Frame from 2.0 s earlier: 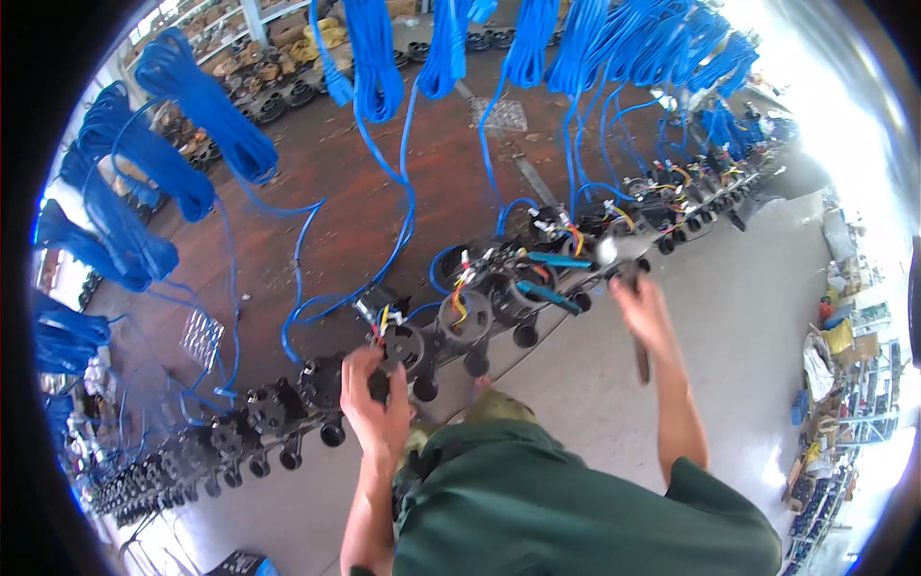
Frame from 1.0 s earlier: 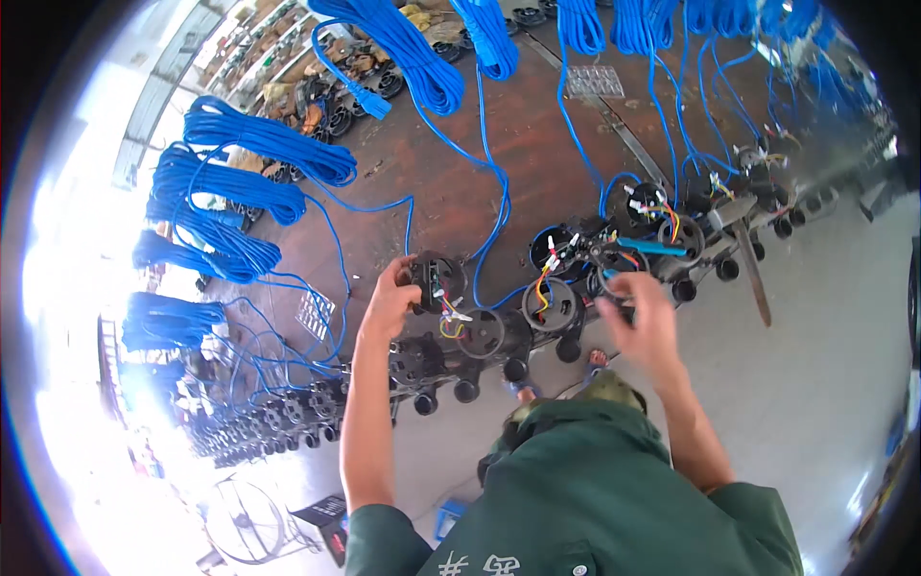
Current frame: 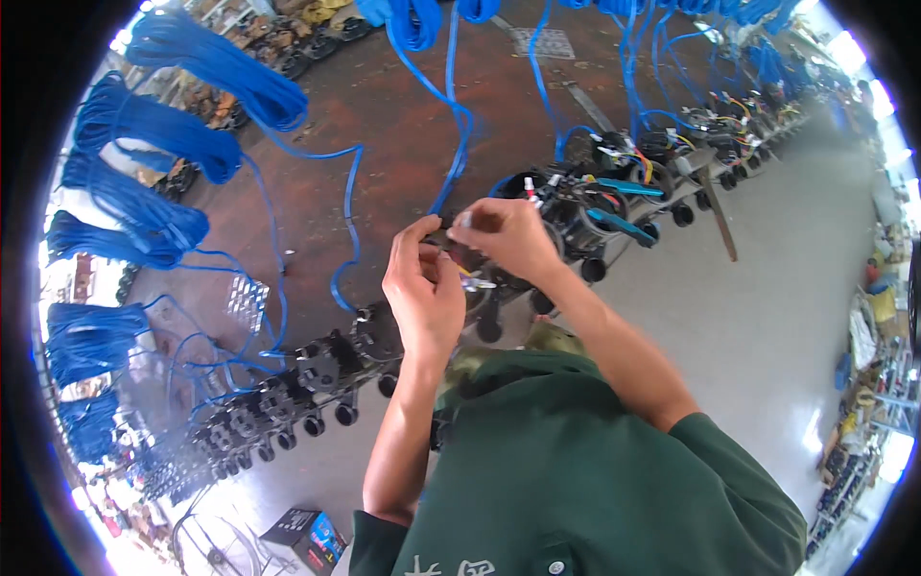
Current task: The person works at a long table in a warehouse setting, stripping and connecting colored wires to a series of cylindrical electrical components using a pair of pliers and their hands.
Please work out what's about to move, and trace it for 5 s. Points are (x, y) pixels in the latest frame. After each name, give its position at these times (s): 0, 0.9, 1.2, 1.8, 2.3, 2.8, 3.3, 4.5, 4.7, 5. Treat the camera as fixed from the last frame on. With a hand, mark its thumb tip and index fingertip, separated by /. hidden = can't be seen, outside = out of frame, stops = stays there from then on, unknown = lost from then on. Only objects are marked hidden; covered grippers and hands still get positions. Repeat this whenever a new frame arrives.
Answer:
blue-handled crimping pliers: (610, 203) (617, 185) (527, 199) (470, 243) (461, 245) (459, 247) (456, 240) (474, 253) (467, 252) (486, 224)
left hand: (435, 256)/(431, 223) (460, 226)/(462, 228) (467, 234)/(473, 234) (464, 243)/(473, 245) (462, 249)/(472, 253) (464, 246)/(473, 258) (465, 245)/(470, 248) (442, 298)/(444, 283) (442, 302)/(443, 290) (449, 308)/(450, 300)
right hand: (454, 233)/(462, 229) (609, 212)/(617, 186) (529, 220)/(534, 203) (528, 261)/(504, 211) (513, 254)/(507, 230) (507, 238)/(507, 231) (492, 254)/(497, 238) (472, 296)/(487, 295) (469, 293)/(483, 288) (476, 272)/(489, 263)

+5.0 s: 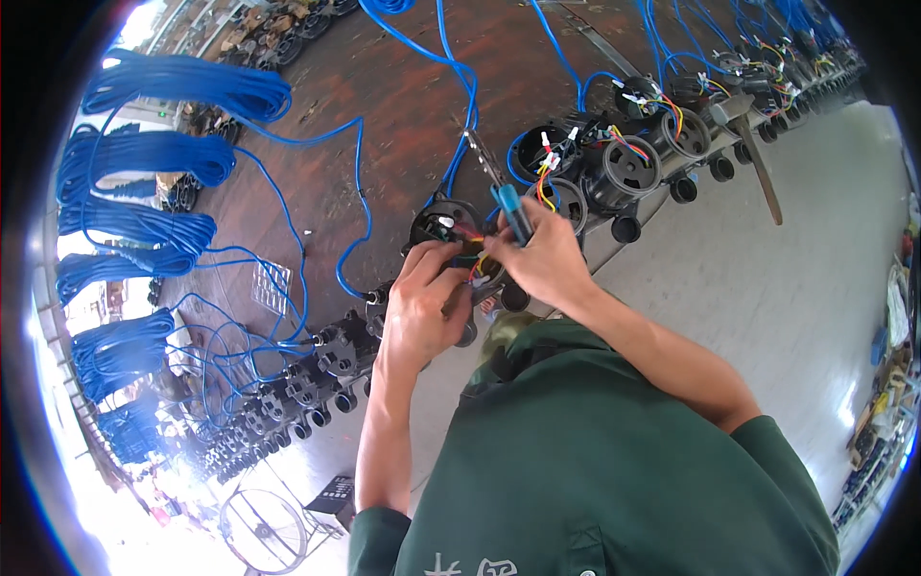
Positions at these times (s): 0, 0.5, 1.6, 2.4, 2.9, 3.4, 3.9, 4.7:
blue-handled crimping pliers: (499, 187) (481, 192) (485, 135) (513, 164) (508, 140) (563, 159) (499, 224) (488, 233)
black pump cap with blue cable: (443, 230) (435, 218) (422, 228) stops
left hand: (463, 284)/(462, 276) (454, 232)/(467, 217) (475, 207)/(472, 205) (487, 219)/(481, 209) (483, 221)/(487, 216) (492, 224)/(490, 220) (496, 241)/(489, 234) (483, 238)/(485, 239)
right hand: (491, 242)/(505, 231) (485, 224)/(491, 196) (480, 188)/(483, 178) (502, 208)/(513, 201) (485, 192)/(489, 187) (554, 195)/(549, 186) (542, 241)/(515, 192) (545, 250)/(519, 198)

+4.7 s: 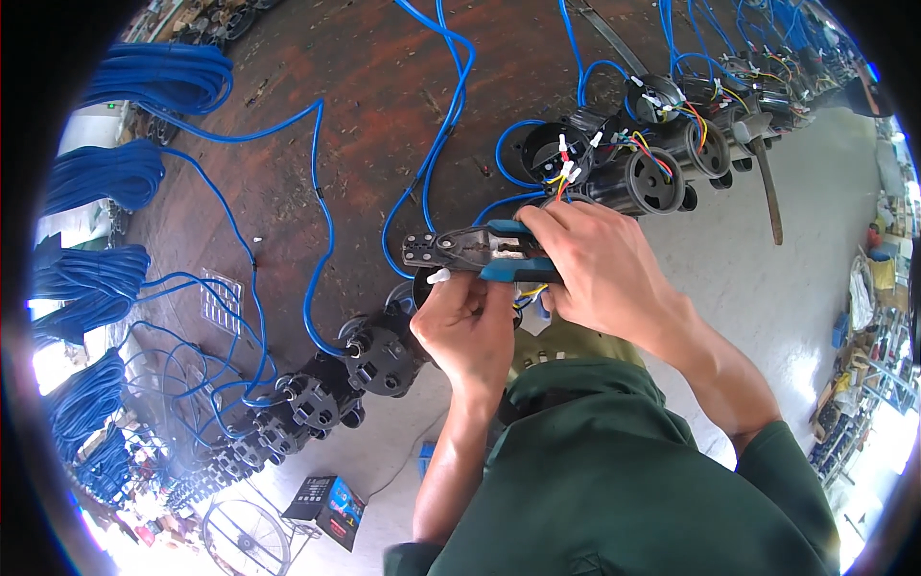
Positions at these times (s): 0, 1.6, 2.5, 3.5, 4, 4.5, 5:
hammer with wooden handle: (764, 170) (764, 170) (764, 170) (770, 233) (542, 407) (536, 395) (512, 391)
blue-handled crimping pliers: (484, 252) (621, 203) (637, 291) (666, 187) stops
black pump cap with blue cable: (432, 287) (436, 236) (469, 214) stops
black pump cap with blue cable: (380, 354) (380, 354) (380, 354) (391, 348) (397, 338) (400, 339) (386, 327)
cylindrical pump body: (406, 331) hidden (428, 325) (432, 312) (441, 313) (451, 308) (439, 312)
left hand: (487, 268)/(489, 268) (398, 231)/(391, 227) (459, 352)/(412, 335) (469, 325)/(455, 333) (469, 334)/(455, 332) (483, 329)/(462, 329) (475, 326)/(460, 326)
right hand: (560, 281)/(536, 221) (598, 218)/(603, 175) (600, 309)/(636, 272) (745, 236)/(744, 259) (534, 373)/(528, 396) (519, 354)/(521, 377) (490, 356)/(502, 383)

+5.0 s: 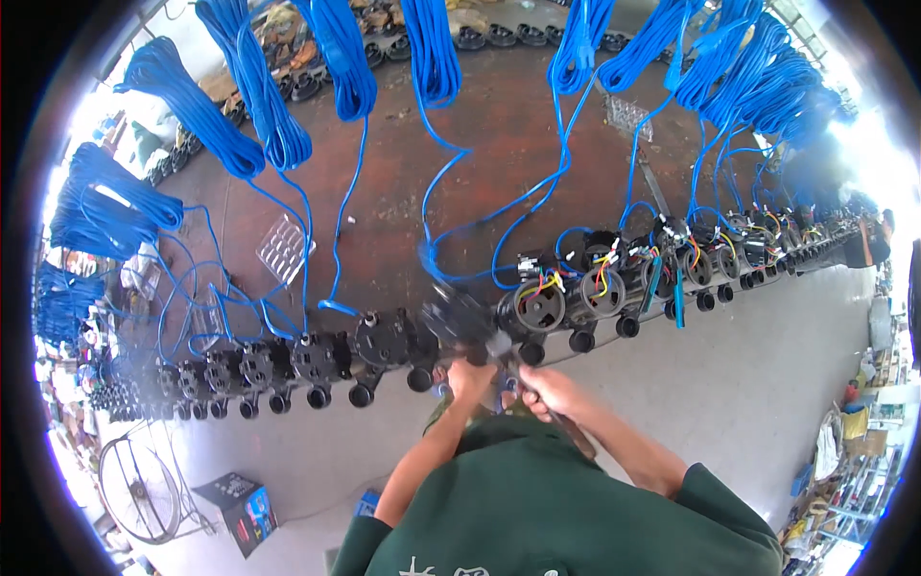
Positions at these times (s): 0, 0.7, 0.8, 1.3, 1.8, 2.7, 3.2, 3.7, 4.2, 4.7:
hammer with wooden handle: (538, 389) (614, 325) (606, 318) (614, 320) stops
black pump cap with blue cable: (458, 315) (432, 292) (415, 294) (431, 267) (439, 277) (475, 293) (468, 300) (489, 308) (470, 296) (470, 296)
left hand: (492, 369)/(475, 369) (445, 263)/(429, 253) (428, 274)/(408, 263) (392, 275)/(404, 234) (398, 276)/(392, 251) (423, 277)/(425, 251) (433, 287)/(443, 247) (477, 272)/(473, 260) (456, 260)/(458, 264) (447, 277)/(450, 281)
right hand: (523, 366)/(523, 393) (597, 336)/(618, 332) (588, 323)/(610, 318) (575, 337)/(599, 310) (438, 304)/(439, 311) (482, 281)/(496, 293) (474, 266)/(487, 274) (490, 258)/(490, 269) (653, 296)/(698, 288) (660, 305)/(677, 298)

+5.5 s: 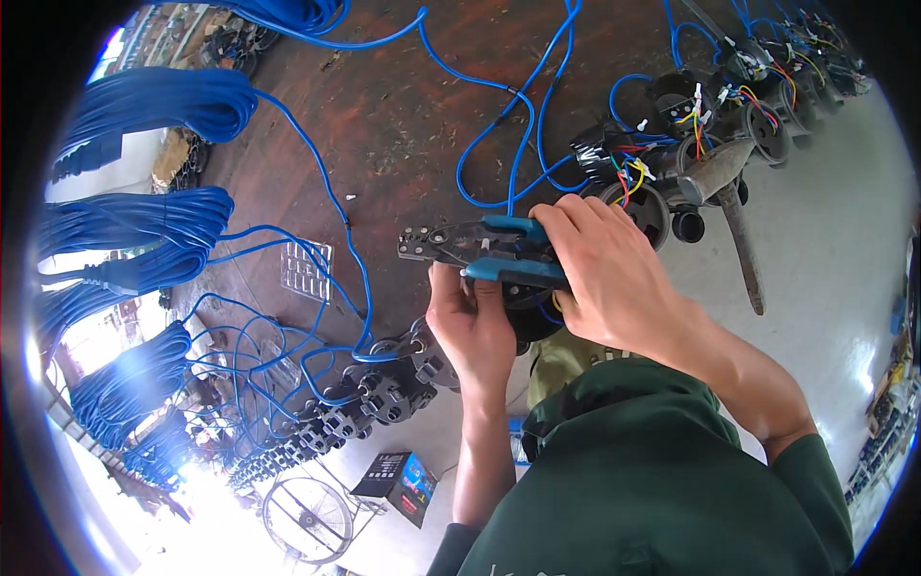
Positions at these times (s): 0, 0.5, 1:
right hand: (565, 274)/(553, 233) (566, 258)/(566, 241) (563, 256)/(564, 240)

